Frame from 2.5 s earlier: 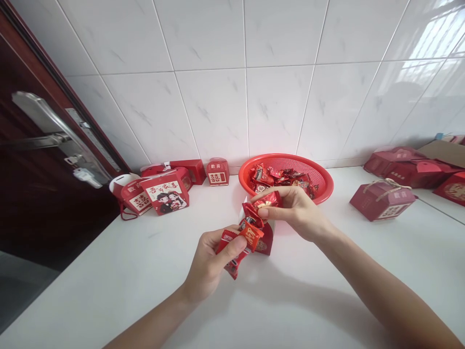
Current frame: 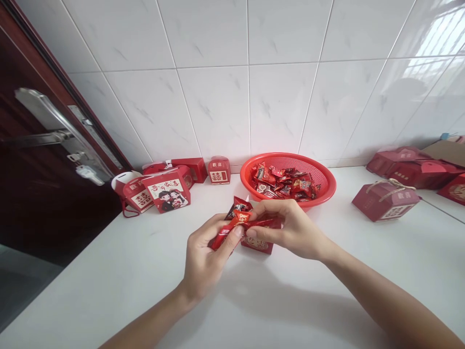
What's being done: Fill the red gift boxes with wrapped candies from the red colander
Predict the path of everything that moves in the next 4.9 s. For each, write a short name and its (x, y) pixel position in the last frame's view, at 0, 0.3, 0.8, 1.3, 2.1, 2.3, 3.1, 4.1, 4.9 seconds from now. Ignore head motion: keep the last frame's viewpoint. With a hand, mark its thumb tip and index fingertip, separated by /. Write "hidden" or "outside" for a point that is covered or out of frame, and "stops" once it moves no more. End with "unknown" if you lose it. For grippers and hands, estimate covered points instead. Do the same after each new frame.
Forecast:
long red and gold candy: (263, 223) (260, 222) (262, 225) (262, 225) (259, 225) (260, 224) (261, 223) (272, 195) (257, 203)
black and red wrapped candy: (239, 207) (235, 208) (233, 209) (233, 211) (230, 210) (229, 211) (231, 200) (245, 212) (274, 252)
orange wrapped candy: (240, 218) (238, 219) (239, 220) (238, 223) (234, 221) (234, 223) (227, 211) (244, 225) (272, 261)
red date snack packet: (222, 236) (218, 237) (217, 238) (216, 242) (215, 239) (214, 240) (221, 238) (226, 238) (251, 262)
left hand: (239, 228)/(243, 236) (234, 228)/(242, 231) (235, 227)/(242, 232) (234, 231)/(242, 231) (231, 228)/(240, 227) (231, 230)/(239, 228) (231, 219)/(235, 231) (245, 231)/(250, 238) (267, 258)/(282, 266)
right hand: (244, 236)/(243, 228) (243, 231)/(242, 226) (245, 239)/(245, 224) (249, 239)/(247, 231) (247, 237)/(246, 227) (246, 239)/(250, 225) (251, 226)/(252, 222) (265, 192)/(267, 189) (258, 202)/(259, 202)

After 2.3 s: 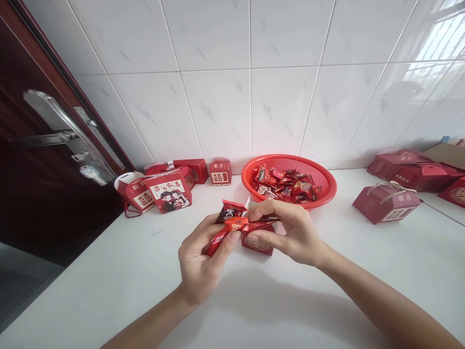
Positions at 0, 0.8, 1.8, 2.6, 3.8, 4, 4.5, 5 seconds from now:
open red gift box: (259, 238) (259, 238) (259, 238) (263, 234) (266, 240) (263, 243) (263, 237) (264, 247)
long red and gold candy: (262, 225) (262, 223) (273, 196) (259, 204) hidden hidden hidden hidden
black and red wrapped candy: (231, 211) (233, 201) (247, 213) (275, 253) (265, 228) (259, 218) (269, 201) (261, 235)
orange wrapped candy: (236, 224) (229, 212) (245, 225) (273, 262) (261, 239) (256, 229) (266, 247) (267, 264)
red date snack packet: (217, 240) (223, 238) (228, 238) (253, 262) (241, 246) (236, 238) (245, 254) (248, 267)
left hand: (233, 230)/(240, 228) (233, 219)/(236, 232) (247, 231)/(251, 238) (268, 259)/(283, 267) (264, 245)/(271, 250) (259, 233)/(261, 247) (261, 249)/(272, 250) (259, 260)/(265, 269)
right hand: (248, 240)/(251, 226) (253, 227)/(254, 223) (266, 193)/(268, 191) (259, 203)/(260, 203) (270, 198)/(268, 221) (266, 213)/(262, 223) (275, 194)/(269, 201) (264, 222)/(269, 237)

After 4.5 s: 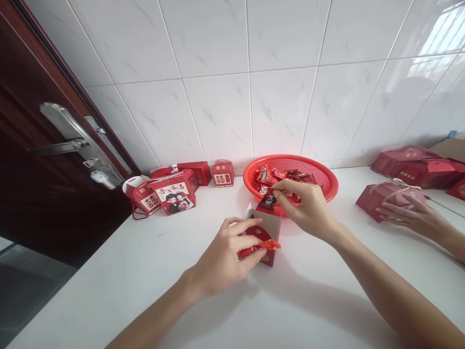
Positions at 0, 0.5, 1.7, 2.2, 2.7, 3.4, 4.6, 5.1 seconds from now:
open red gift box: (264, 236) (265, 245) (259, 251) stops
black and red wrapped candy: (270, 201) (262, 234) hidden hidden hidden hidden hidden hidden
orange wrapped candy: (267, 245) (269, 262) (260, 218) (258, 219) (261, 226) (260, 228) (261, 230) (263, 233)
red date snack packet: (247, 252) (250, 265) (234, 236) (237, 245) (239, 244) (245, 259) (238, 252) (235, 253)
left hand: (263, 247)/(274, 249) (261, 258)/(267, 267) (254, 229)/(257, 235) (253, 225)/(249, 243) (259, 238)/(266, 243) (259, 234)/(265, 247) (252, 229)/(255, 243) (253, 228)/(252, 244)
right hand: (275, 194)/(269, 200) (265, 221)/(271, 236) (266, 214)/(266, 214) (269, 223)/(264, 208) (266, 216)/(267, 220) (259, 228)/(259, 228) (258, 239)/(263, 233) (262, 255)/(260, 242)

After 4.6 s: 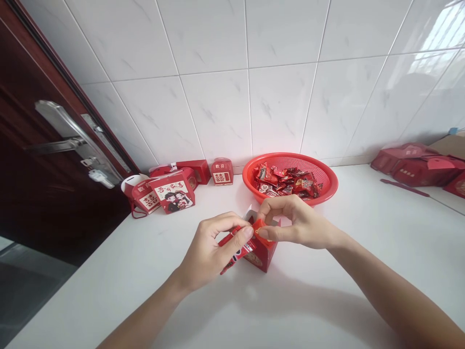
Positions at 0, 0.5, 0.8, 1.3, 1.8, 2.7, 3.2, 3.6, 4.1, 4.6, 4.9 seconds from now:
red date snack packet: (237, 250) (234, 251) (234, 254) (233, 246) (228, 236) (230, 249) (229, 248) (228, 242) (229, 242) (228, 238) (226, 238)
left hand: (251, 227)/(254, 241) (252, 226)/(251, 243) (254, 225)/(253, 245) (246, 216)/(254, 234) (250, 223)/(247, 242) (253, 229)/(244, 252) (251, 229)/(243, 251) (251, 228)/(245, 249) (252, 232)/(244, 252) (254, 229)/(252, 245) (252, 226)/(246, 246)
right hand: (257, 237)/(262, 231) (261, 253)/(259, 241) (263, 251)/(260, 237) (260, 234)/(261, 231) (260, 239)/(257, 235) (266, 248)/(264, 246) (264, 246)/(268, 245) (260, 238)/(263, 245) (260, 235)/(269, 243) (259, 243)/(265, 247) (257, 246)/(259, 245)

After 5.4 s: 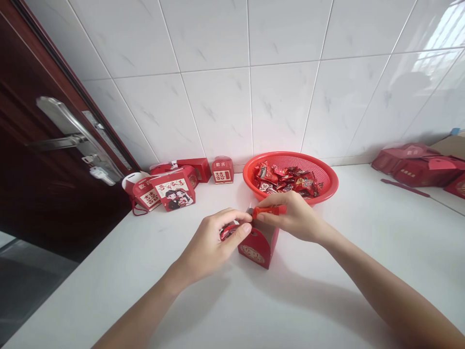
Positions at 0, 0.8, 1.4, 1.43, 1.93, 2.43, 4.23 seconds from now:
red date snack packet: (230, 230) (241, 239) (253, 216) (253, 216) (254, 217) (255, 228) (263, 210)
left hand: (252, 222)/(253, 222) (241, 211)/(251, 202) (254, 222)/(262, 223) (255, 223)/(262, 223) (256, 223)/(262, 225) (261, 245)/(267, 245) outside
right hand: (257, 215)/(256, 219) (250, 223)/(257, 236) (255, 223)/(259, 221) (255, 222)/(258, 221) (253, 223)/(260, 222) (258, 229)/(271, 232) (269, 211)/(289, 212)

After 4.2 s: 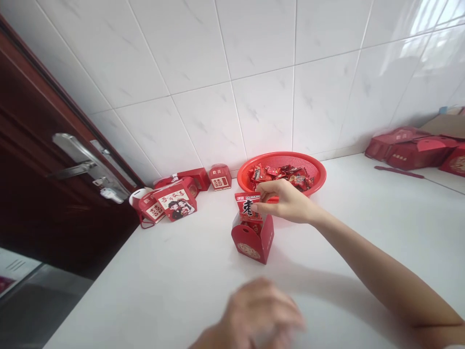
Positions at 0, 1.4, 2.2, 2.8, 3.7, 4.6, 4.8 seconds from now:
red date snack packet: (249, 207) (238, 218) (234, 221) (239, 219) (236, 223) stops
left hand: (293, 331)/(312, 337) (236, 229)/(243, 221) (233, 230)/(242, 228) (229, 233)/(239, 228) (228, 228)/(232, 243) stops
right hand: (254, 207)/(272, 206) (239, 217)/(250, 219) (236, 231)/(234, 225) (241, 225)/(237, 221) (240, 232)/(237, 228) (241, 237)/(240, 232) (241, 237)/(239, 233)

